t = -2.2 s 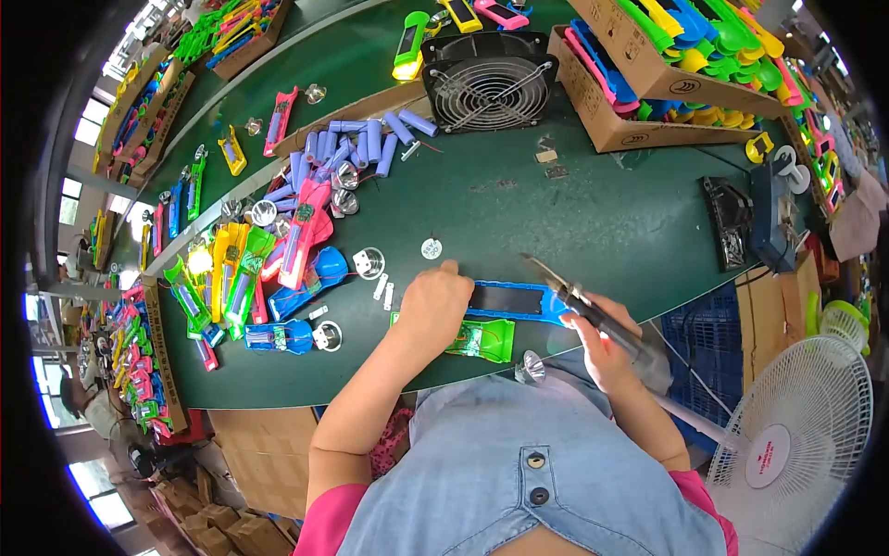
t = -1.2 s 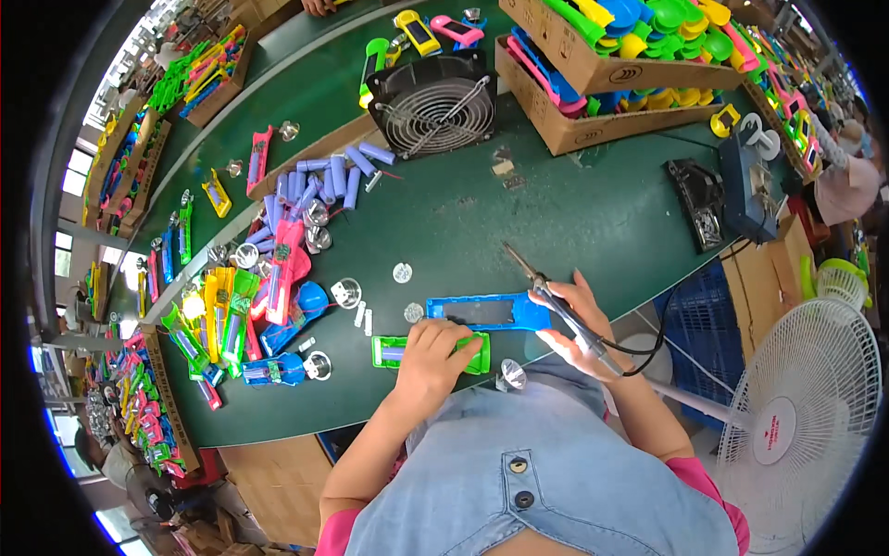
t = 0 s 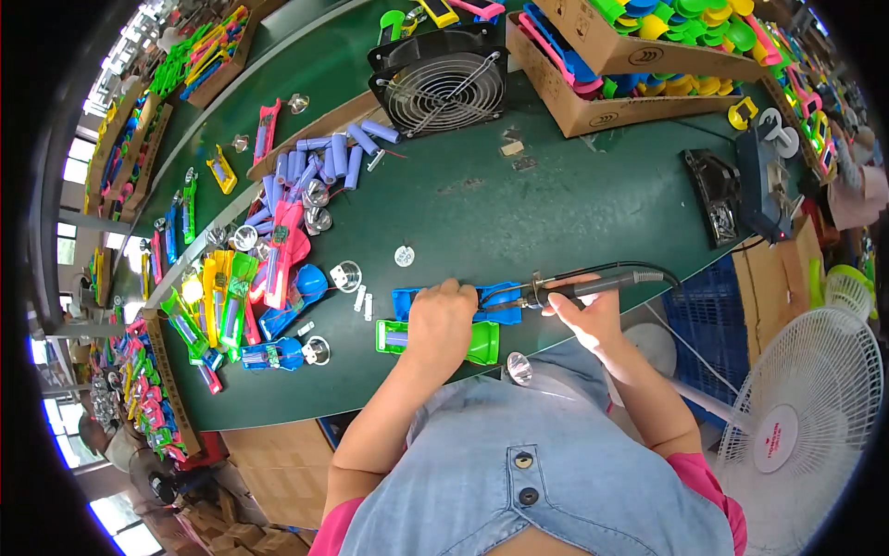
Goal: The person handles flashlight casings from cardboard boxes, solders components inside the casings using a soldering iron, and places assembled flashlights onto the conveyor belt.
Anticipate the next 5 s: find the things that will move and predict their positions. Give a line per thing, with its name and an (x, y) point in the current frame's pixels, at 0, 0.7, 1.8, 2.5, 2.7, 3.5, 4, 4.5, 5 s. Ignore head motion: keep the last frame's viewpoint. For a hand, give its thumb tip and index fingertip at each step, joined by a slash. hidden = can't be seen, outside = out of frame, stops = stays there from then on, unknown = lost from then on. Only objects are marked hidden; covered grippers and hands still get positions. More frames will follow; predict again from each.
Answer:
soldering iron: (572, 289) (537, 324) (610, 283) (626, 270) (623, 266) (660, 256) (691, 9) (783, 228) (571, 306)
blue flashlight cover with solar panel: (458, 303) (456, 300) (461, 309) (317, 11) (345, 54) (358, 41) stops
green flashlight base with battery: (438, 339) (438, 339) (463, 328) (328, 9) (357, 47) (364, 66) stops
pink flashlight base with battery: (267, 131) (267, 131) (267, 131) (267, 131) (267, 131) (264, 84) (463, 328) (458, 339) (462, 342)
blue flashlight cover with solar panel: hidden hidden hidden hidden hidden outside outside (670, 167) (490, 295)
left hand: (468, 305)/(465, 308) (466, 301)/(463, 304) (430, 345)/(412, 330) (335, 51)/(304, 45) (367, 71)/(340, 61) (257, 130)/(236, 107) (441, 367)/(435, 310) (493, 337)/(500, 331) (432, 297)/(434, 292)
right hand: (549, 300)/(548, 285) (505, 354)/(514, 304) (567, 312)/(601, 264) (615, 269)/(617, 252) (616, 272)/(618, 253) (642, 239)/(651, 217) outside (756, 207)/(764, 172) (548, 307)/(551, 288)

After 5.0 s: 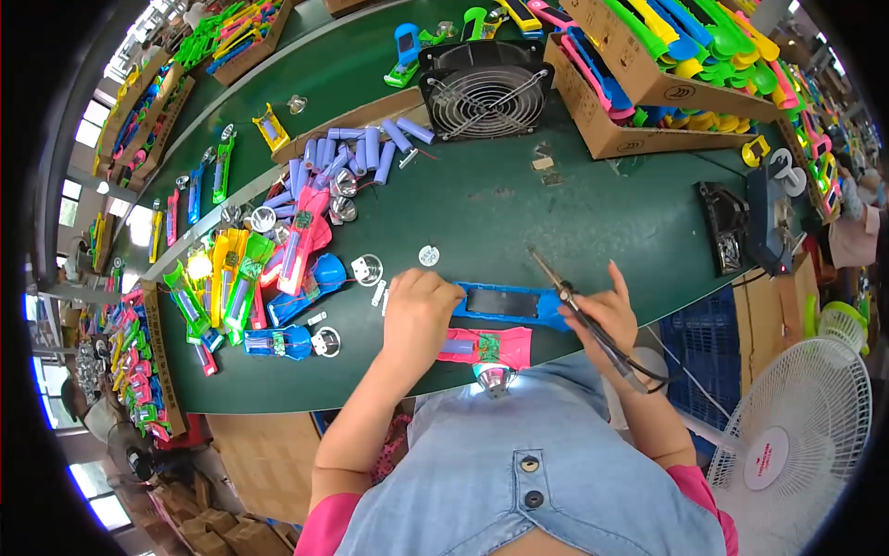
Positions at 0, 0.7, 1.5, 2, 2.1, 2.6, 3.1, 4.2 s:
soldering iron: (586, 320) (567, 295) (589, 324) (590, 313) (591, 310) (583, 309) (611, 312) (596, 328)
blue flashlight cover with solar panel: (510, 303) (506, 305) (516, 306) (513, 305) (517, 305) (503, 305) (477, 308) (476, 306)
left hand: (453, 300)/(456, 296) (459, 300)/(457, 301) (458, 301)/(456, 301) (458, 304)/(459, 302) (466, 301)/(469, 295) (505, 346)/(518, 327) (487, 313)/(491, 312) (486, 309)/(488, 309)
right hand: (564, 319)/(570, 301) (543, 297)/(540, 289) (567, 334)/(574, 311) (562, 332)/(580, 295) (564, 330)/(582, 291) (555, 328)/(568, 288) (577, 327)/(588, 304) (575, 335)/(586, 310)

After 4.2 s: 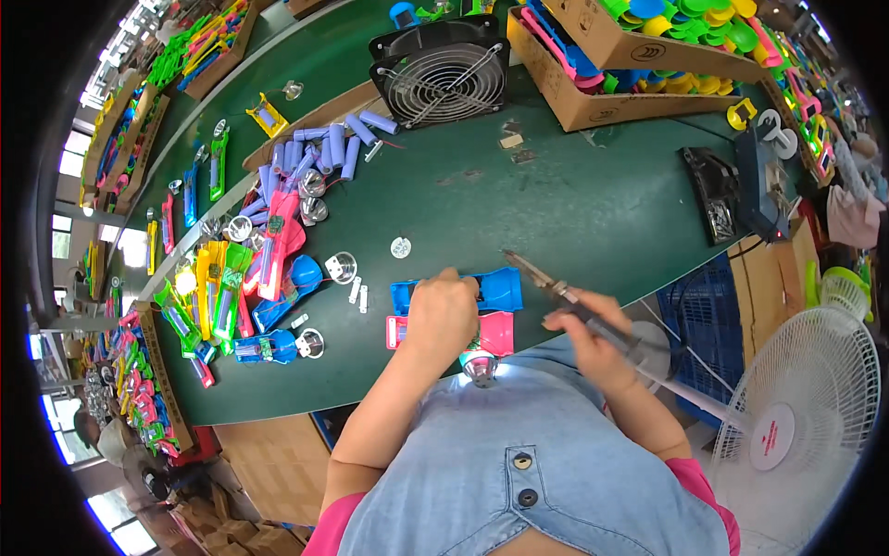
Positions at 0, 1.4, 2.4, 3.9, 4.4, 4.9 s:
soldering iron: (579, 309) (635, 262) (628, 269) (592, 277) (563, 294) (547, 283)
pink flashlight base with battery: (450, 332) (420, 209) (374, 52) (374, 52) (374, 52) hidden
blue flashlight cover with solar panel: (456, 292) (390, 167) (373, 28) stops
yellow flashlight base with battery: (267, 117) (267, 117) (268, 97) (457, 331) stops
left hand: (466, 295)/(468, 295) (366, 234)/(330, 211) (283, 111)/(273, 119) (429, 297)/(434, 288) (439, 286)/(440, 284) (441, 284)/(439, 283)
right hand: (558, 317)/(567, 290) (598, 268)/(627, 237) (610, 268)/(622, 256) (571, 272)/(573, 253) (547, 293)/(544, 282) (523, 284)/(521, 274)

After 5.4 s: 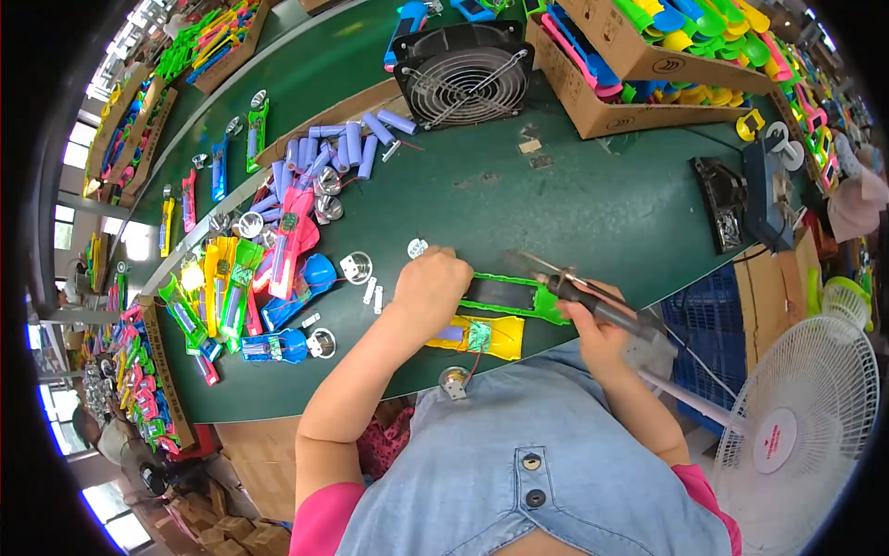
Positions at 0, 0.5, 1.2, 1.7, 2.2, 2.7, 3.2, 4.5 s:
soldering iron: (583, 297) (583, 305) (573, 301) (605, 286) (593, 283) (591, 322) (533, 325) (643, 275)
yellow flashlight base with battery: (471, 334) (471, 334) (459, 332) (458, 331) (458, 331) (458, 331) (459, 330) (350, 28)
green flashlight cover with solar panel: (511, 296) (513, 297) (497, 295) (476, 294) (476, 293) (475, 293) (478, 289) (340, 23)
left hand: (456, 287)/(455, 287) (452, 287)/(451, 287) (493, 333)/(504, 320) (485, 300)/(485, 298) (484, 296)/(482, 297) (481, 295)/(481, 297) (483, 311)/(484, 296) (343, 50)/(310, 43)
right hand: (567, 305)/(574, 285) (556, 327)/(575, 284) (545, 323)/(559, 277) (581, 296)/(585, 276) (569, 291)/(568, 278) (567, 329)/(571, 307) (509, 361)/(520, 303) (615, 284)/(641, 255)

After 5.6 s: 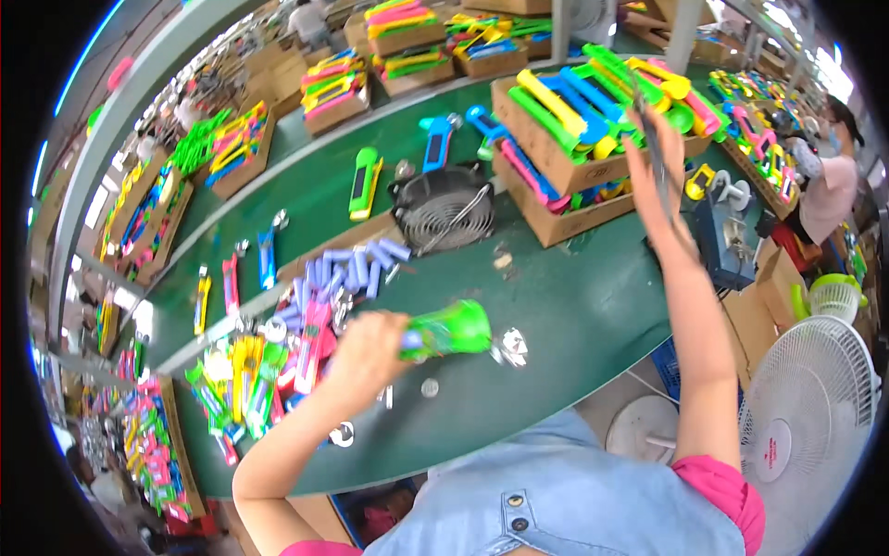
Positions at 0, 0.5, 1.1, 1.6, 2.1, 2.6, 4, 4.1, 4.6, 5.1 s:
soldering iron: (653, 146) (644, 67) (573, 343) (542, 387) (536, 364) (544, 366) (539, 370) (536, 373) (573, 351) (569, 357)
green flashlight base with battery: (442, 334) (449, 404) (461, 408) stops
blue flashlight cover with solar panel: hidden hidden (505, 335) (490, 373) (491, 375) (493, 375) (469, 378) stops
left hand: (411, 361)/(404, 319) (409, 448)/(386, 423) (467, 392)/(469, 374) (440, 375)/(439, 372) (448, 374)/(447, 373) (447, 371)/(448, 373) (480, 388)/(485, 384) (476, 384)/(479, 382) stops
right hand: (627, 139)/(643, 110) (615, 84)/(612, 56) (560, 359)/(566, 336) (527, 392)/(529, 374) (520, 367)/(519, 360) (528, 371)/(528, 359) (522, 390)/(524, 352) (520, 392)/(519, 358) (552, 361)/(549, 351) (544, 370)/(544, 358)

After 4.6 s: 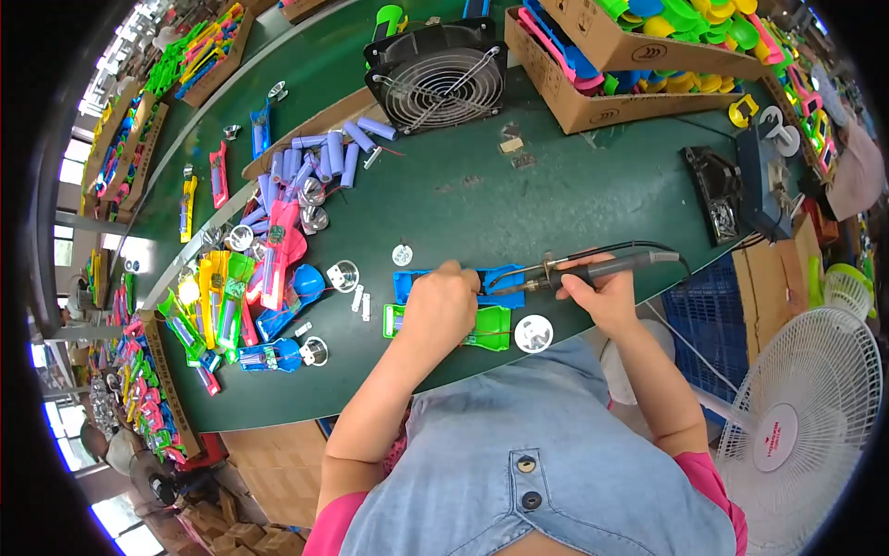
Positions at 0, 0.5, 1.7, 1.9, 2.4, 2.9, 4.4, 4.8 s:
soldering iron: (590, 270) (584, 275) (547, 307) (613, 292) (619, 281) (619, 282) (564, 314) (555, 313)
green flashlight base with battery: (447, 325) (447, 325) (458, 311) (469, 336) (332, 37) (365, 54) stops
blue flashlight cover with solar panel: (460, 286) (460, 286) (460, 285) (471, 317) (317, 33) (353, 49) stops
blue flashlight base with battery: (260, 129) (260, 129) (260, 129) (260, 129) (260, 129) (281, 115) (462, 346) (462, 346)
left hand: (467, 290)/(470, 289) (466, 291)/(470, 290) (421, 333)/(422, 273) (427, 338)/(424, 314) (329, 72)/(296, 62) (300, 125)/(280, 128) (440, 312)/(438, 303) (443, 309)/(444, 310)
right hand: (564, 279)/(562, 265) (554, 287)/(554, 273) (524, 335)/(526, 279) (588, 299)/(604, 273) (609, 278)/(615, 263) (605, 274)/(612, 260) (545, 329)/(545, 295) (535, 318)/(539, 296)

